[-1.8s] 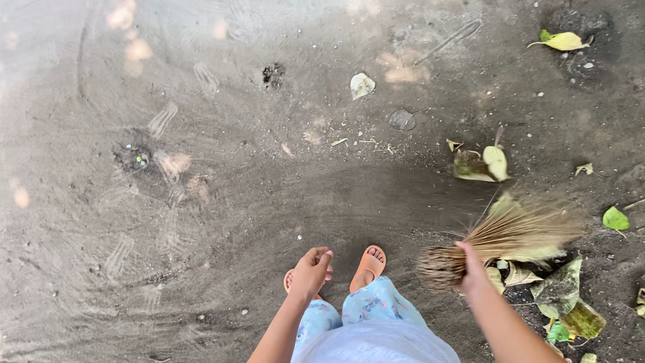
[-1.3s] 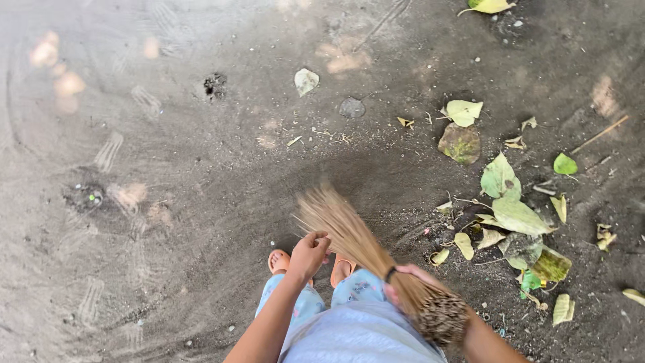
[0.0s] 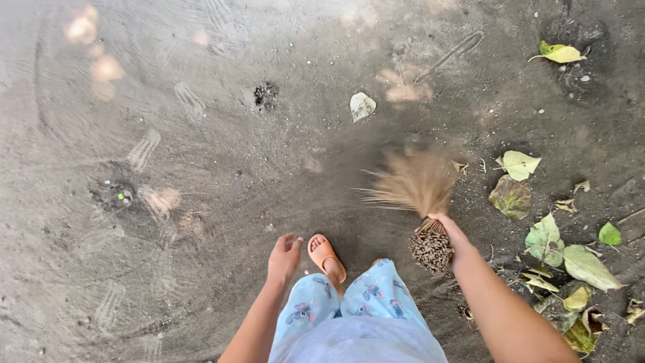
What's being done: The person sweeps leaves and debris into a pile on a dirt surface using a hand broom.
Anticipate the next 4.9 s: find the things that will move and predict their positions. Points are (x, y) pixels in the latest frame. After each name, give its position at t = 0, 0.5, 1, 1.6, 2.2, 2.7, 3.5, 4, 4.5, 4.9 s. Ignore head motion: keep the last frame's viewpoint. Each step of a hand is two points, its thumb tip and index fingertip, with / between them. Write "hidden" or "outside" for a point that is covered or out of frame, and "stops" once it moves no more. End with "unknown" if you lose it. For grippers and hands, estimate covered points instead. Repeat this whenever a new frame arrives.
brown stick hand broom: (425, 207) (293, 199) (333, 178) (271, 142) (312, 106) (225, 76) (359, 56) (552, 91) (535, 165) (499, 68)
left hand: (300, 241)/(291, 237) (313, 214)/(319, 223) (355, 198)/(354, 207) (291, 159)/(275, 159) (293, 132)/(289, 128) (260, 88)/(253, 94) (345, 61)/(344, 75) (402, 81)/(395, 89) (430, 79)/(421, 86) (414, 60)/(408, 68)
right hand: (425, 216)/(417, 225) (327, 220)/(320, 226) (419, 189)/(409, 195) (415, 147)/(406, 153) (362, 88)/(356, 97) (373, 111)/(367, 119) (382, 65)/(369, 78) (503, 100)/(490, 114) (552, 174)/(534, 187) (493, 69)/(474, 91)

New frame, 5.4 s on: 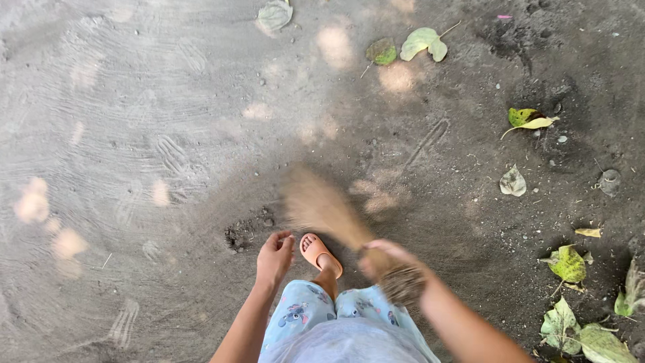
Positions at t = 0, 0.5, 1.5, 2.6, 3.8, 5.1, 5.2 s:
brown stick hand broom: (353, 234) (363, 205) (407, 128) (392, 70) (379, 2) outside outside
left hand: (292, 240)/(290, 236) (322, 225)/(327, 235) (394, 159)/(387, 160) (384, 81)/(388, 93) (338, 24)/(336, 31) outside/(290, 1) outside/(296, 4)
right hand: (372, 256)/(367, 252) (350, 224)/(347, 237) (413, 147)/(405, 155) (383, 77)/(366, 102) (390, 11)/(379, 27) outside outside

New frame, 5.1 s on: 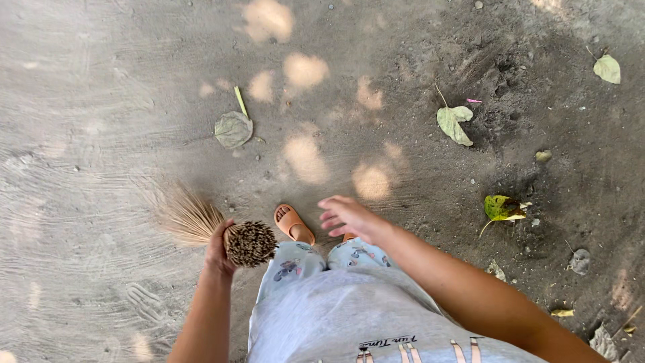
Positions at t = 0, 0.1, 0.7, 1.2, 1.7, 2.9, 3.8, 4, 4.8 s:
brown stick hand broom: (214, 228) (222, 221) (238, 173) (260, 158) (272, 138) (448, 146) (236, 78) (328, 42) outside
left hand: (234, 218)/(248, 221) (243, 213)/(255, 218) (235, 193)/(245, 199) (263, 168)/(269, 177) (264, 157)/(264, 156) (351, 106)/(349, 109) (226, 93)/(218, 98) (238, 91)/(233, 95) (254, 44)/(248, 51)
right hand: (323, 205)/(320, 208) (336, 198)/(331, 202) (324, 184)/(318, 187) (329, 203)/(325, 208) (274, 145)/(270, 166) (454, 153)/(451, 167) (253, 73)/(250, 85) (331, 44)/(328, 55) (304, 2)/(301, 21)

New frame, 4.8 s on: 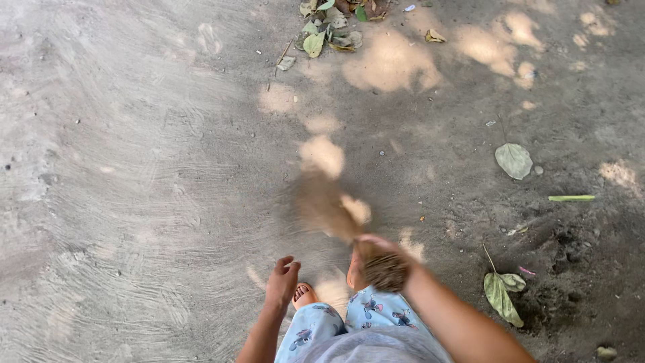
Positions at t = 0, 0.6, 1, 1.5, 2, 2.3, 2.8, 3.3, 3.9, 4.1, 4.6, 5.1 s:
brown stick hand broom: (348, 230) (360, 217) (328, 210) (285, 177) (314, 151) (324, 125) (239, 126) (347, 57) (309, 53) (347, 22) (208, 17) outside
left hand: (297, 264)/(291, 258) (356, 226)/(368, 239) (348, 207)/(356, 222) (294, 172)/(292, 191) (327, 156)/(332, 172) (311, 131)/(318, 143) (252, 115)/(264, 129) (339, 56)/(346, 75) (318, 49)/(323, 65) (333, 30)/(335, 46) (217, 2)/(217, 25) outside/(319, 11)
right hand: (353, 245)/(347, 257) (357, 231)/(353, 244) (345, 216)/(339, 230) (290, 191)/(282, 203) (305, 163)/(297, 174) (303, 150)/(293, 159) (251, 133)/(247, 145) (331, 75)/(322, 88) (305, 58)/(298, 70) (318, 35)/(311, 47) (216, 28)/(211, 41) (306, 1)/(298, 11)

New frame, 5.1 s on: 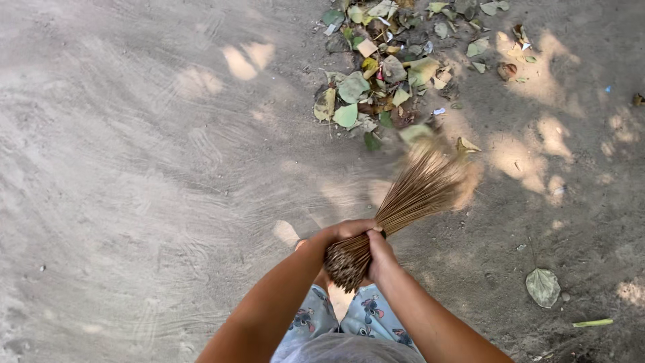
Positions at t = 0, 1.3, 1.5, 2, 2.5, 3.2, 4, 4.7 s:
brown stick hand broom: (393, 214) (372, 157) (348, 149) (393, 93) (321, 77) (369, 22) (443, 32) (513, 35)
left hand: (378, 227)/(381, 239) (382, 168)/(369, 172) (371, 151)/(362, 158) (380, 98)/(383, 119) (343, 74)/(334, 96) (380, 25)/(361, 40) (453, 32)/(430, 48) (495, 34)/(481, 49)
right hand: (365, 229)/(352, 233) (363, 177)/(352, 190) (358, 160)/(348, 173) (365, 111)/(350, 123) (339, 84)/(330, 100) (364, 50)/(354, 60) (438, 49)/(423, 59) (481, 41)/(464, 51)

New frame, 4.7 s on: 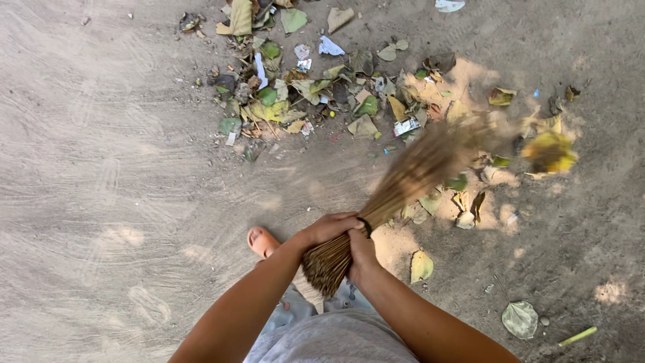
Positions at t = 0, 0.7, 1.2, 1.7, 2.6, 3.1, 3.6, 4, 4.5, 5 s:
brown stick hand broom: (381, 207) (241, 191) (169, 173) (277, 133) (295, 165) (210, 127) (339, 64) (283, 93) (349, 76) (401, 100)
left hand: (357, 224)/(357, 218) (244, 198)/(254, 207) (170, 182)/(181, 186) (253, 151)/(263, 146) (277, 179)/(282, 172) (213, 130)/(221, 144) (315, 91)/(314, 94) (305, 96)/(299, 109) (319, 89)/(321, 105) (250, 88)/(251, 97)
right hand: (349, 226)/(338, 231) (232, 202)/(229, 209) (172, 194)/(168, 205) (247, 155)/(265, 156) (266, 177)/(276, 175) (213, 143)/(213, 149) (305, 90)/(319, 95) (302, 112)/(292, 122) (340, 82)/(331, 103) (372, 113)/(373, 128)

